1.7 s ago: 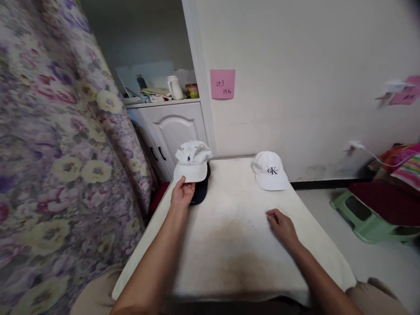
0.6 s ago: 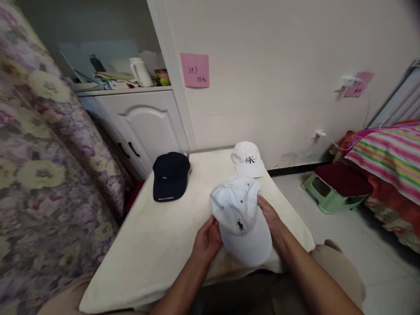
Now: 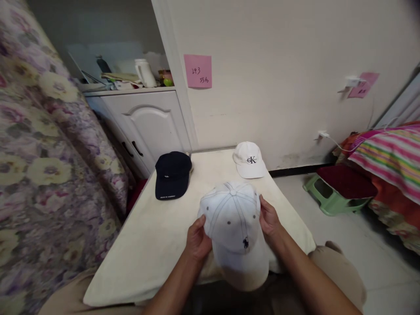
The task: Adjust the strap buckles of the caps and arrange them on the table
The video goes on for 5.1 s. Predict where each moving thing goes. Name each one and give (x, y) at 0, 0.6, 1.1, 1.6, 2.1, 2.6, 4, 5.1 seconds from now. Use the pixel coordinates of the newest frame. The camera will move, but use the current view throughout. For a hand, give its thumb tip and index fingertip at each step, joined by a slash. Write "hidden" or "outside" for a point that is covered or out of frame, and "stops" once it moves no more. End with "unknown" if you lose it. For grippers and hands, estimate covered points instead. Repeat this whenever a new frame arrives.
light blue baseball cap: (234, 232) (235, 234) (242, 230) (234, 245) (235, 254) (240, 232) (225, 221) (233, 237)
left hand: (208, 216)/(211, 211) (205, 208)/(219, 206) (204, 208)/(216, 200) (210, 226)/(205, 228) (199, 228)/(199, 231) (208, 200)/(210, 198) (212, 206)/(210, 212) (230, 218)/(234, 223)
right hand: (257, 196)/(248, 196) (257, 202)/(247, 197) (277, 204)/(261, 204) (268, 234)/(263, 232) (275, 230)/(265, 227) (258, 194)/(250, 187) (241, 202)/(243, 203) (231, 222)/(232, 214)

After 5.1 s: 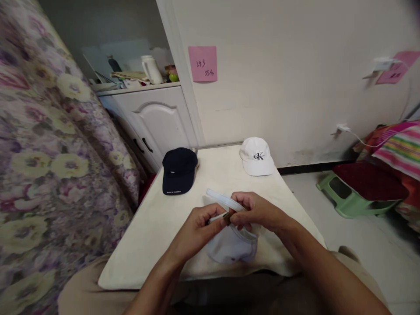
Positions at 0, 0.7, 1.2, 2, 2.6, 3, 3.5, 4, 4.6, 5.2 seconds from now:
light blue baseball cap: (232, 238) (229, 235) (224, 237) (221, 247) (219, 248) (219, 248) (219, 248) (220, 249) (221, 249) (223, 252)
left hand: (230, 218)/(234, 223) (225, 215)/(225, 216) (216, 215)/(215, 218) (210, 223)/(210, 224) (215, 224)/(214, 226) (216, 225)/(214, 226) (216, 224)/(214, 227) (217, 223)/(215, 227) (220, 223)/(216, 227) (224, 225)/(219, 230)
right hand: (230, 223)/(233, 213) (226, 219)/(229, 210) (231, 205)/(231, 207) (235, 208)/(234, 211) (228, 218)/(232, 221) (226, 218)/(231, 223) (226, 219)/(232, 223) (227, 217)/(232, 221) (228, 222)/(230, 223) (230, 224)/(232, 226)

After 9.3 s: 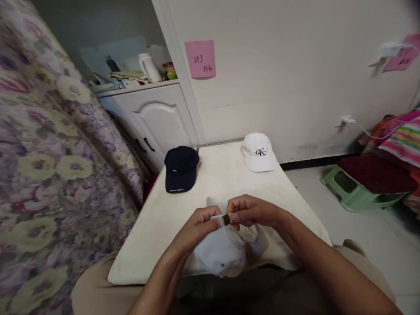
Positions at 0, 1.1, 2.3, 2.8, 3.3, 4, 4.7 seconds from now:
left hand: (225, 220)/(217, 227) (225, 224)/(214, 230) (224, 224)/(214, 234) (223, 223)/(214, 233) (221, 224)/(218, 232) (224, 226)/(217, 232) (220, 228)/(217, 232)

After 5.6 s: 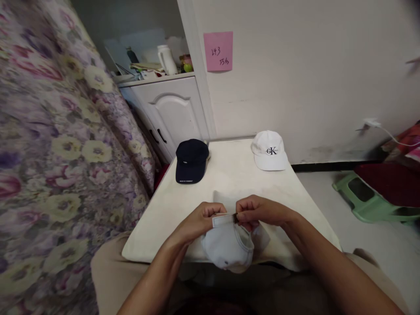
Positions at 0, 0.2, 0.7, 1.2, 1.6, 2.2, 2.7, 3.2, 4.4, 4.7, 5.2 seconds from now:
light blue baseball cap: (230, 242) (230, 241) (230, 241) (231, 241) (231, 239) (230, 240) (239, 241) (238, 239) (234, 237) stops
left hand: (230, 220)/(223, 224) (222, 213)/(215, 225) (224, 211)/(215, 224) (224, 211)/(213, 223) (219, 201)/(223, 223) (223, 217)/(218, 224) (233, 220)/(228, 226) (231, 226)/(233, 219) (232, 217)/(232, 212) (230, 217)/(224, 217) (232, 217)/(226, 217)
right hand: (237, 220)/(244, 223) (235, 220)/(243, 222) (232, 219)/(235, 224) (230, 218)/(235, 222) (230, 216)/(237, 219) (241, 222)/(241, 221) (238, 225)/(239, 224) (241, 223)/(244, 222) (238, 216)/(240, 216) (235, 214)/(237, 213) (234, 213)/(235, 209)

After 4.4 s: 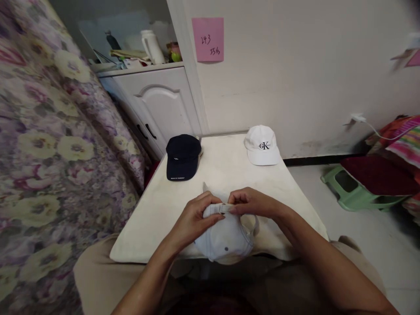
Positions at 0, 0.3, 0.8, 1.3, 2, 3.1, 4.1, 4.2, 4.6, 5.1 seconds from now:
left hand: (223, 214)/(223, 209) (222, 214)/(216, 215) (223, 215)/(218, 215) (223, 213)/(219, 205) (219, 215)/(220, 200) (219, 210)/(219, 205) (223, 210)/(223, 203) (223, 211)/(224, 203) (222, 212)/(223, 203) (222, 216)/(224, 210)
right hand: (229, 213)/(231, 213) (227, 211)/(228, 210) (225, 211)/(226, 206) (228, 204)/(232, 204) (226, 202)/(230, 201) (227, 203)/(226, 203) (230, 203)/(228, 205) (228, 204)/(227, 205) (229, 201)/(227, 197) (228, 215)/(227, 212)

